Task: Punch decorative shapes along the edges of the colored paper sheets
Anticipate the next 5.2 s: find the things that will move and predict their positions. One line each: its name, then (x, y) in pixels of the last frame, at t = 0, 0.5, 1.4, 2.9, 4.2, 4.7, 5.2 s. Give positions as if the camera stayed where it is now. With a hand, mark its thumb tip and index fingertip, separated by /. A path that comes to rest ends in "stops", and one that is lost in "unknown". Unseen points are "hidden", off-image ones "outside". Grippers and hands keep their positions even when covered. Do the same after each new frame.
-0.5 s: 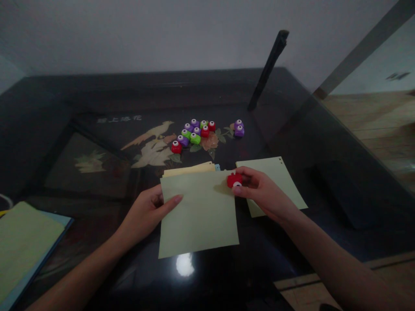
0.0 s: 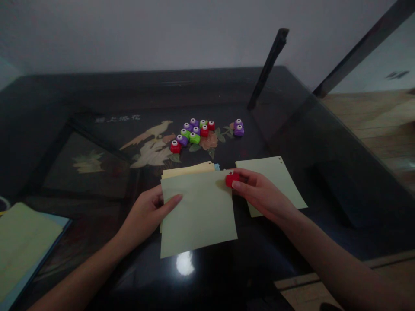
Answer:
pale green paper sheet: (198, 211) (199, 211) (199, 211) (200, 210) (201, 208) (204, 206) (206, 204)
left hand: (185, 197)/(184, 194) (185, 198)/(184, 195) (184, 196)/(184, 194) (184, 198)/(184, 198) (185, 198)/(187, 197) (186, 197)/(185, 202) (187, 200)/(184, 203)

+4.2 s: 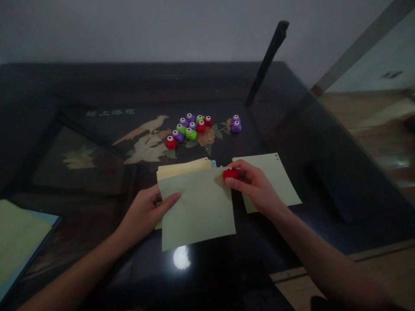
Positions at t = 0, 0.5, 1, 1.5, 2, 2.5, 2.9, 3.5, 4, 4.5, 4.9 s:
red craft punch: (230, 175) (231, 174) (231, 173) (233, 171) (237, 165) (244, 162) (251, 156) (261, 144) (244, 128) (238, 132) (239, 132)
pale green paper sheet: (196, 205) (199, 203) (201, 201) (201, 201) (193, 193) (171, 178) (162, 176) (182, 189) (183, 190) (180, 184) (184, 186)
left hand: (180, 194)/(182, 194) (181, 194)/(180, 199) (182, 197)/(179, 200) (184, 196)/(182, 198) (176, 187)/(172, 189) (153, 173)/(151, 167) (150, 171)/(147, 165) (165, 181)/(168, 171) (165, 178)/(168, 171) (161, 176)/(166, 168) (164, 178)/(170, 169)
right hand: (224, 181)/(226, 175) (225, 179)/(227, 172) (225, 178)/(227, 170) (228, 173)/(227, 169) (239, 160)/(231, 166) (247, 151)/(237, 163) (256, 147)/(245, 154) (258, 148)/(257, 138) (238, 129)/(244, 127) (235, 135)/(236, 130) (236, 134)/(240, 126)

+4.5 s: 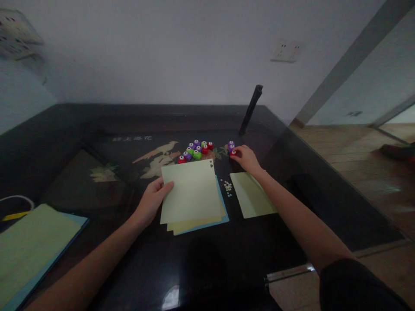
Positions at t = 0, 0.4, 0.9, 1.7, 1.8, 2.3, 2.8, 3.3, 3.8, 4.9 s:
pale green paper sheet: (189, 192) (193, 193) (209, 203) (261, 188) (262, 189) (258, 193) (260, 193) (257, 193) (254, 192) (254, 192)
yellow paper sheet: (194, 202) (194, 202) (194, 202) (194, 202) (194, 202) (194, 202) (194, 202) (194, 202) (191, 199) (161, 195)
red craft punch: (182, 160) (182, 160) (182, 160) (182, 160) (182, 160) (182, 160) (182, 160) (182, 160) (182, 160) (192, 158)
left hand: (176, 184)/(178, 180) (179, 185)/(181, 181) (192, 198)/(193, 199) (171, 185)/(174, 179) (173, 186)/(175, 179) (177, 192)/(174, 177) (178, 192)/(176, 178) (179, 192)/(178, 180) (178, 188)/(174, 174) (149, 184)/(153, 178)
right hand: (231, 157)/(232, 153) (232, 156)/(235, 150) (224, 190)/(225, 191) (272, 180)/(273, 182) (271, 181)/(272, 181) (267, 185)/(270, 177) (270, 184)/(274, 180) (268, 181)/(276, 182) (247, 175)/(250, 178) (190, 161)/(187, 152)

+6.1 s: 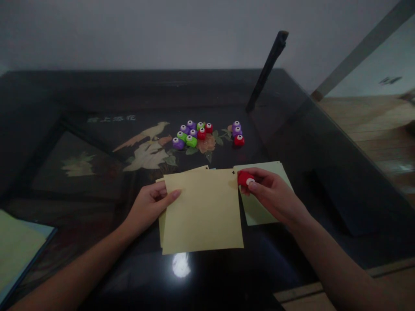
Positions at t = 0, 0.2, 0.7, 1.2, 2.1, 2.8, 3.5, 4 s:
red craft punch: (245, 179) (246, 180) (241, 184) stops
left hand: (183, 193)/(183, 193) (183, 193)/(181, 196) (186, 196)/(184, 196) (186, 197)/(182, 202) stops
right hand: (243, 182)/(240, 173) (243, 184)/(239, 174) (239, 190)/(236, 180) (234, 192)/(234, 186) stops

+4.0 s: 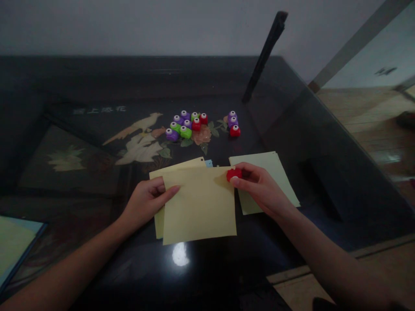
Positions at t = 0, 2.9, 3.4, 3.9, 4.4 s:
yellow paper sheet: (200, 203) hidden (194, 197) (184, 193) (191, 207)
red craft punch: (234, 175) (232, 173) (237, 170) (238, 165) (241, 165)
right hand: (228, 181)/(230, 174) (229, 179)/(226, 165) (235, 172)/(230, 163) (244, 159)/(230, 164) (247, 157)/(232, 163)

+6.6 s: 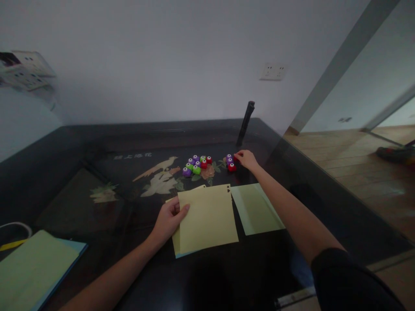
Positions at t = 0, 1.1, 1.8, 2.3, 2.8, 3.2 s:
yellow paper sheet: (207, 217) (243, 203) (260, 207) (260, 208) stops
left hand: (193, 206)/(193, 201) (215, 192)/(217, 195) (236, 195)/(232, 199) (236, 196)/(232, 199) (175, 195)/(174, 190) (146, 212)/(152, 198)

